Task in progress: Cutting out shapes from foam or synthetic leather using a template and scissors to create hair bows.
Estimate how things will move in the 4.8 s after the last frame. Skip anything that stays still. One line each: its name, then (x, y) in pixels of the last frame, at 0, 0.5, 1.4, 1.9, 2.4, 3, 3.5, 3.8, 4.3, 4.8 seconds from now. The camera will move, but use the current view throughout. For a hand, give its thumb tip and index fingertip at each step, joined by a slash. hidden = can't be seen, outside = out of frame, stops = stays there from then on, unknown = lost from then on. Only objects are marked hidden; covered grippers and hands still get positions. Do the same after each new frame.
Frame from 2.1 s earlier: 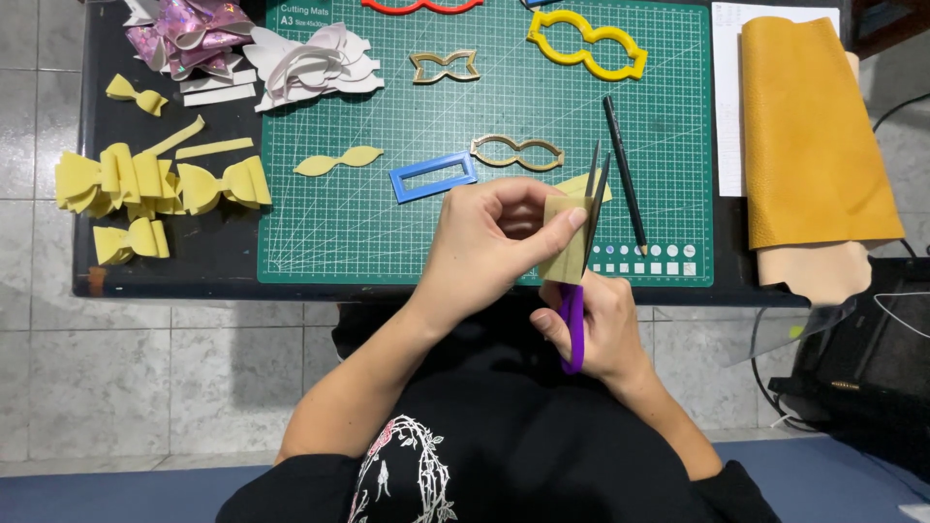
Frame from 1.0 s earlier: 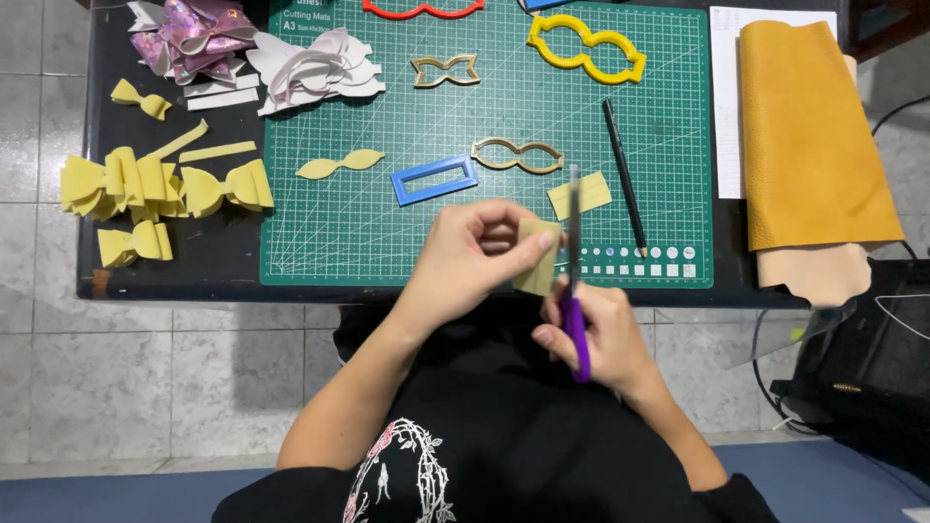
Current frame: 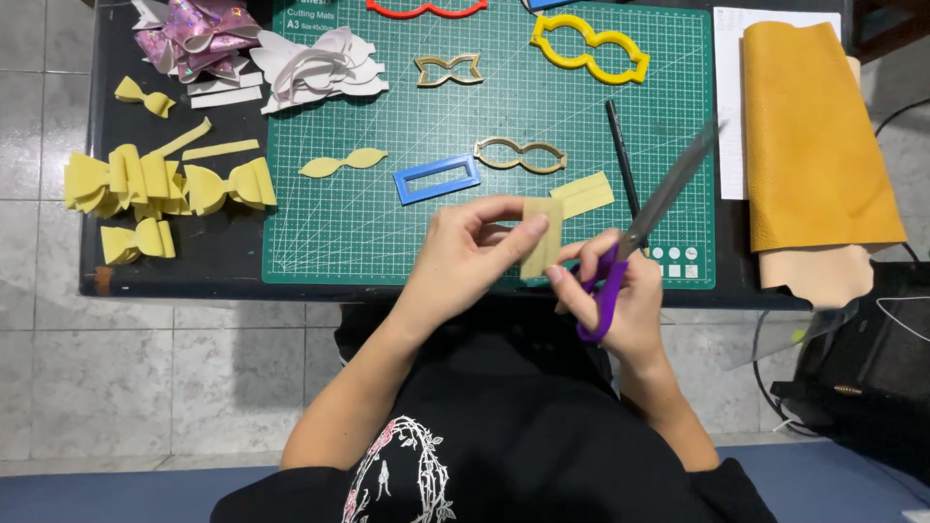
purple-handled scissors: (634, 240) (661, 234) (690, 223) (563, 276) (565, 271) (569, 271) stops
yellow foam piece with pencil lines: (542, 238) (565, 221) (578, 186) (559, 157) (564, 164) (568, 167) (570, 167) (567, 169) (568, 180) (567, 183)
thin yellow foam sliver: (578, 332) (596, 335) (596, 335) hidden hidden hidden hidden hidden hidden hidden
left hand: (546, 225)/(548, 212) (551, 257)/(543, 248) (560, 227)/(557, 221) (544, 200)/(542, 195) (551, 208)/(548, 205) (556, 211)/(553, 212) (558, 213)/(555, 210) (563, 203)/(560, 193) (560, 209)/(560, 207) (561, 209)/(560, 206)
right hand: (551, 266)/(582, 282) (566, 251)/(603, 267) (575, 225)/(621, 252) (520, 345)/(532, 303) (519, 328)/(536, 299) (521, 324)/(541, 303) (522, 320)/(546, 306) (520, 320)/(544, 308) (524, 322)/(547, 301) (521, 315)/(549, 309)

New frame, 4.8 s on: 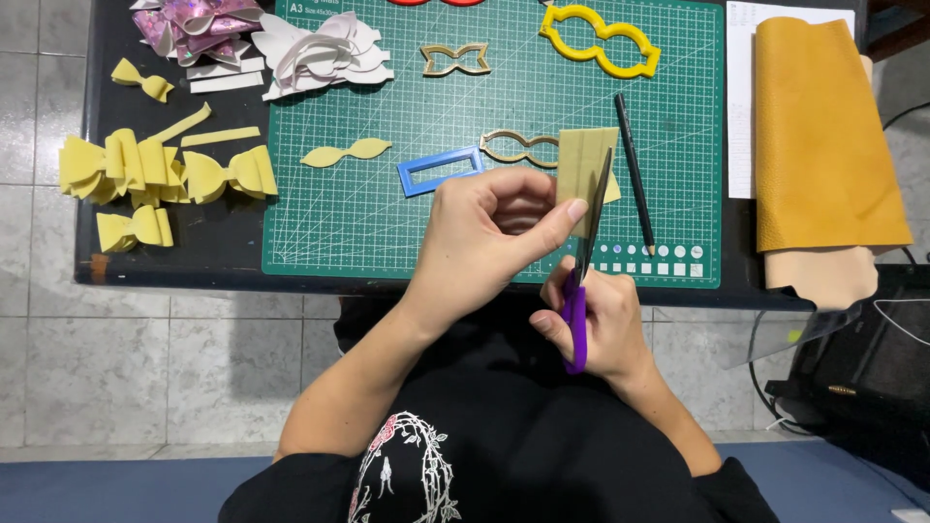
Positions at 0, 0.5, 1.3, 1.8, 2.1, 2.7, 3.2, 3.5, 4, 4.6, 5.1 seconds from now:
purple-handled scissors: (581, 264) (580, 264) (581, 264) (584, 264) (584, 263) (587, 260) (575, 266) (615, 294) (615, 296) (647, 235) (577, 283)
yellow foam piece with pencil lines: (584, 182) (581, 198) (576, 209) (576, 229) (573, 229) (574, 240) (559, 246) (534, 263) (511, 232) (561, 212) (563, 169)
thin yellow foam sliver: hidden hidden hidden hidden hidden hidden hidden (570, 275) (551, 346) stops
left hand: (577, 208)/(576, 205) (583, 202)/(580, 197) (581, 201)/(581, 187) (576, 204)/(578, 195) (576, 202)/(579, 193) (577, 211)/(580, 208) (564, 222)/(564, 219) (549, 245)/(545, 242) (514, 209)/(511, 203) (550, 256)/(547, 240) (549, 208)/(550, 199)
right hand: (529, 314)/(556, 308) (529, 319)/(553, 299) (529, 316)/(554, 308) (530, 320)/(554, 302) (530, 313)/(556, 307) (534, 308)/(558, 303) (528, 315)/(553, 324) (588, 369)/(583, 358) (561, 330)/(590, 325) (559, 252)/(596, 270) (534, 343)/(544, 303)

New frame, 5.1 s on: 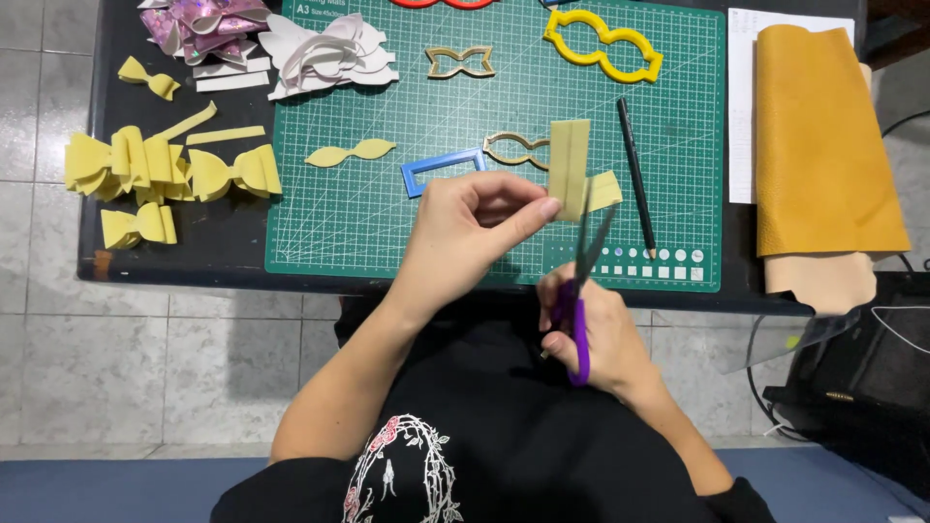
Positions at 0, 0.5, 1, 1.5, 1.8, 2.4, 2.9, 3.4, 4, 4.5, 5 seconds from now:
purple-handled scissors: (580, 285) (569, 268) (573, 263) (573, 265) (575, 263) (570, 263) (575, 260) (574, 263) (577, 261) stops
yellow foam piece with pencil lines: (568, 170) (580, 166) (584, 166) (584, 170) (586, 170) (580, 173) (582, 182) (580, 184) (581, 204) (578, 205) (575, 218)
left hand: (554, 209)/(555, 200) (561, 206)/(563, 198) (567, 206)/(570, 200) (566, 208)/(569, 202) (565, 207)/(571, 202) (566, 195)/(565, 190) (568, 203)/(568, 197) (568, 198)/(566, 193) (571, 205)/(571, 202) (571, 205)/(570, 199) (570, 195)/(571, 189)
right hand: (537, 345)/(546, 305) (524, 323)/(541, 291) (523, 316)/(543, 292) stops

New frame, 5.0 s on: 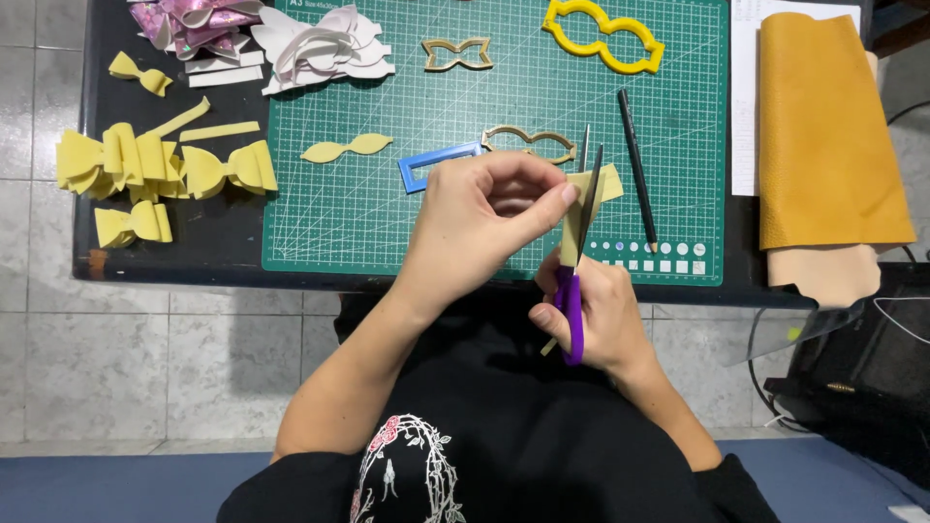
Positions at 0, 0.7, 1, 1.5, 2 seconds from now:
purple-handled scissors: (577, 254) (577, 254) (583, 253) (557, 251) (613, 247)
yellow foam piece with pencil lines: (574, 218) (572, 221) (575, 234) (547, 234) (520, 218)
left hand: (570, 194)/(570, 188) (571, 193)/(570, 191) (573, 207)/(574, 203) (544, 208)/(543, 204) (520, 194)/(515, 195)
right hand: (525, 311)/(547, 292) (524, 300)/(550, 298) (529, 302)/(551, 295) (516, 293)/(538, 304) (562, 286)/(570, 298)

